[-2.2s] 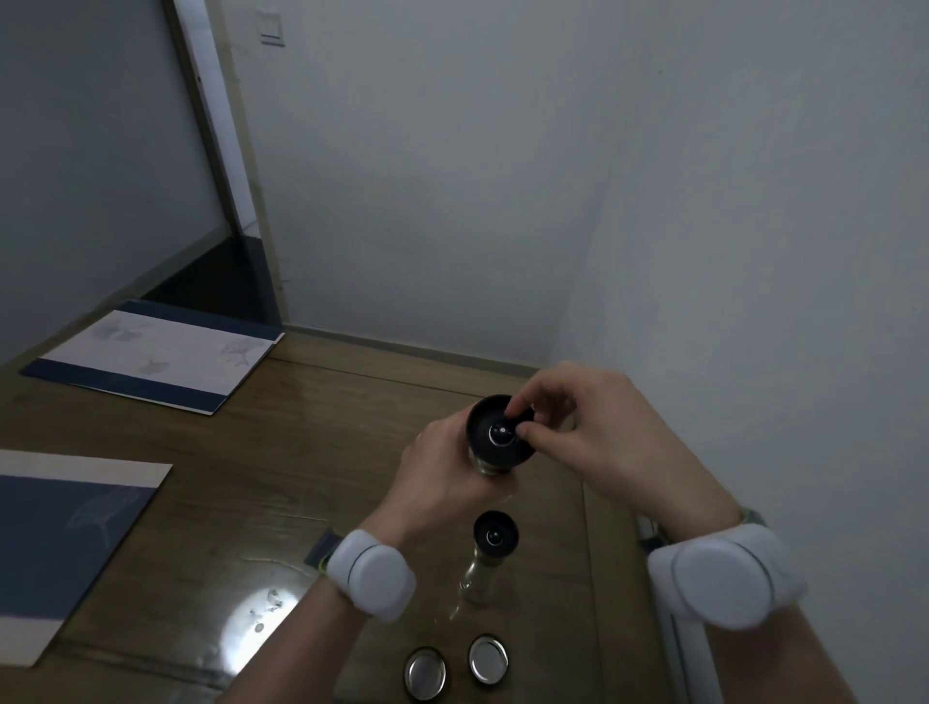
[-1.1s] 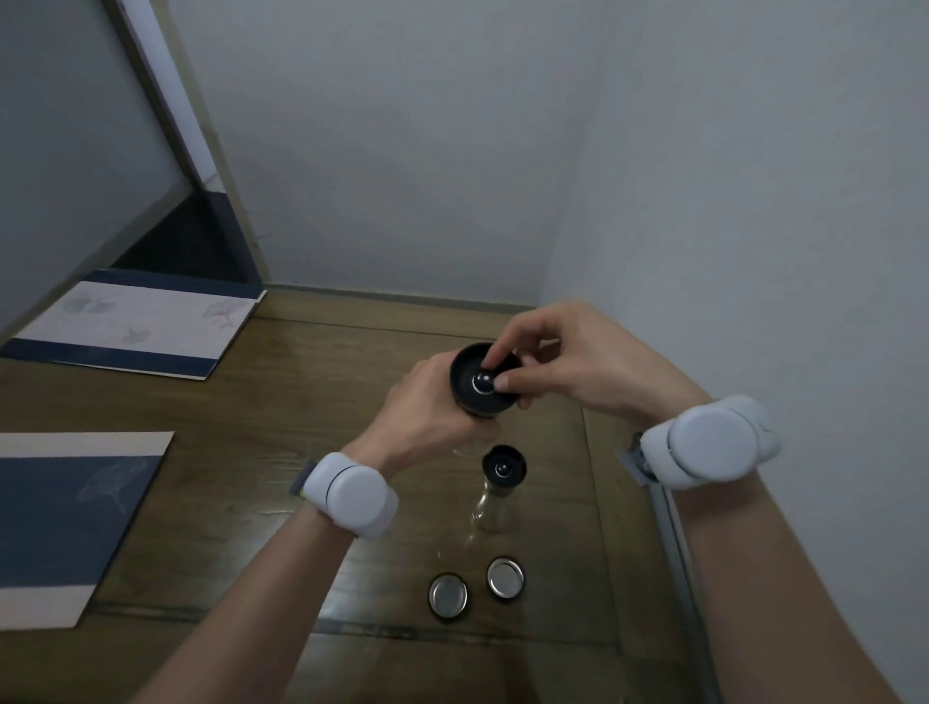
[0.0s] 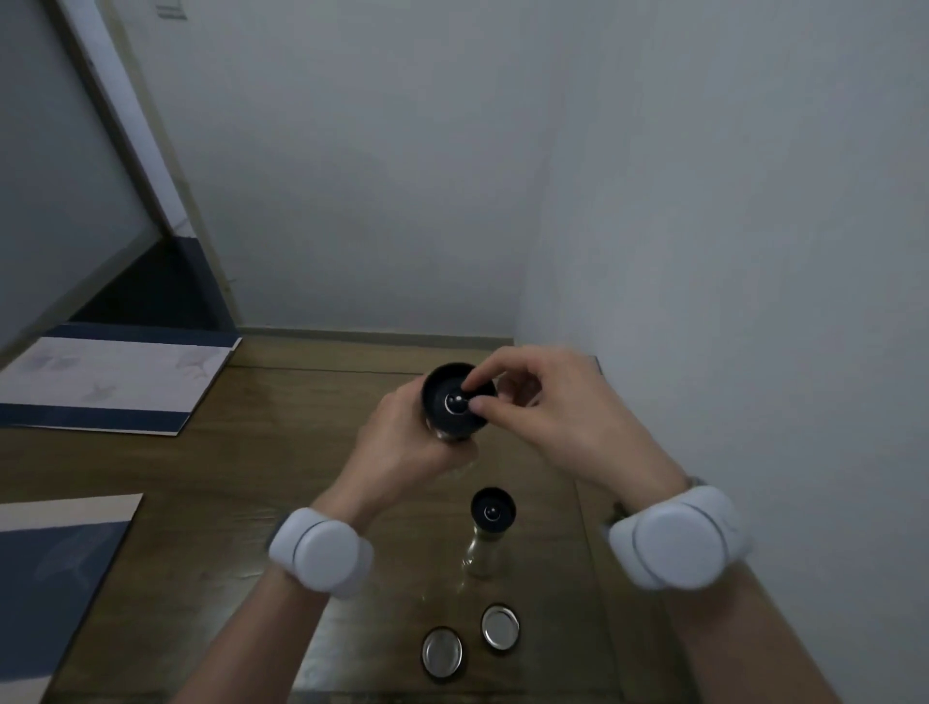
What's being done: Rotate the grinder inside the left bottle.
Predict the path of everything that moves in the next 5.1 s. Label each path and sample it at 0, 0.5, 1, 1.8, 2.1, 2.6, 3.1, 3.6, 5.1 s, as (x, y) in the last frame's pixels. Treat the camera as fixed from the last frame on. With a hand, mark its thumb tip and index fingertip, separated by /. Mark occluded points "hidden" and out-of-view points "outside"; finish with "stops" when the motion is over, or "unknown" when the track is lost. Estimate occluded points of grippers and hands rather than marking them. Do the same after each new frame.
glass spice grinder with black top: (456, 408) (441, 431) (425, 391) (423, 392) (421, 403) (418, 413) (416, 379) (417, 371) (430, 385)
left hand: (475, 445)/(478, 395) (443, 477)/(468, 429) (446, 432)/(453, 382) (434, 436)/(451, 383) (424, 447)/(447, 395) (425, 457)/(446, 408) (433, 417)/(434, 368) (439, 402)/(429, 356) (447, 410)/(437, 364)
right hand: (471, 400)/(467, 388) (453, 422)/(453, 410) (428, 385)/(429, 371) (435, 383)/(427, 373) (429, 393)/(409, 374) (426, 404)/(410, 391) (420, 376)/(412, 359) (418, 366)/(423, 354) (430, 386)/(444, 372)

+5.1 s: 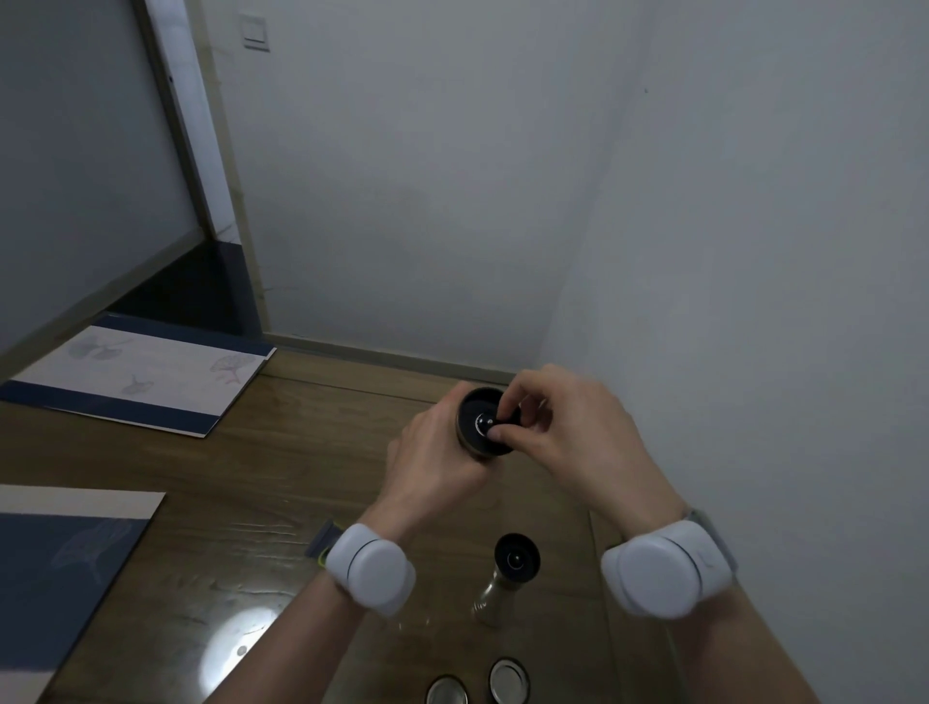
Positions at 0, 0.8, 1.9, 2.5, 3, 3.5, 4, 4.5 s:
glass spice grinder with black top: (485, 428) (493, 426) (493, 427) (484, 432) (480, 442) (475, 449) (473, 452) (482, 450)
left hand: (496, 454)/(490, 406) (508, 447)/(496, 402) (512, 431)/(495, 408) (507, 431)/(483, 416) (506, 448)/(485, 421) (497, 457)/(476, 428) (498, 459)/(475, 428) (508, 460)/(487, 433)
right hand: (487, 430)/(504, 418) (492, 428)/(508, 417) (493, 417)/(515, 412) (482, 424)/(504, 423) (488, 447)/(501, 436) (478, 452)/(494, 449) (476, 453)/(492, 447) (471, 452)/(498, 439)

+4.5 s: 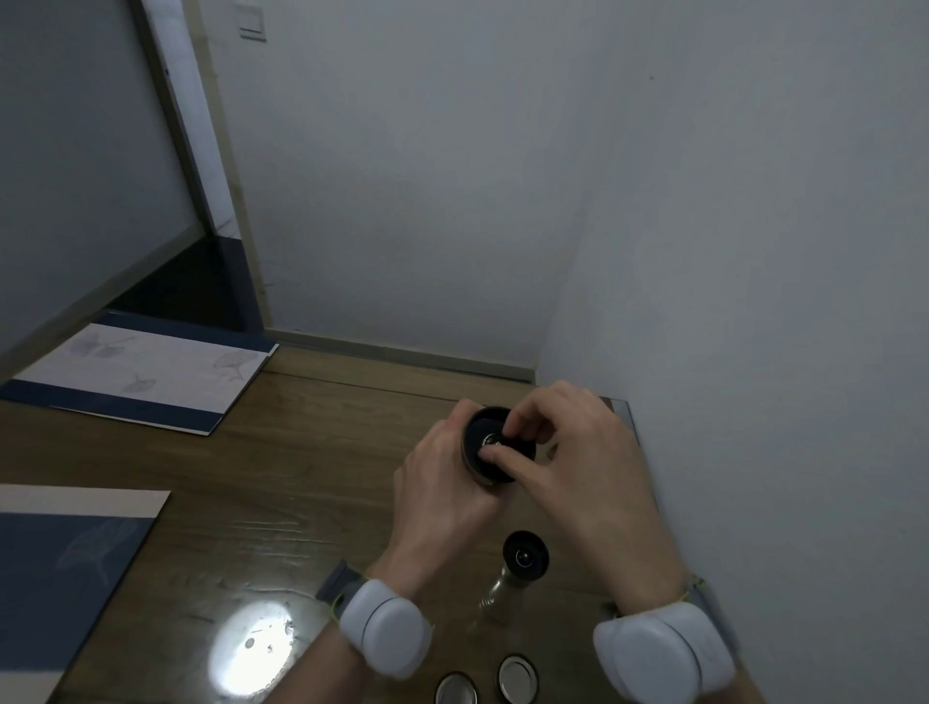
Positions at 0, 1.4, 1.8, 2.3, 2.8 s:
glass spice grinder with black top: (492, 450) (478, 452) (436, 482) (417, 534) (425, 558)
left hand: (519, 459)/(496, 432) (515, 449)/(477, 436) (454, 512)/(445, 470) (445, 550)/(421, 515) (449, 575)/(430, 542)
right hand: (481, 452)/(509, 439) (478, 441)/(495, 444) (504, 477)/(516, 474) (538, 531)/(544, 545) (533, 556)/(537, 571)

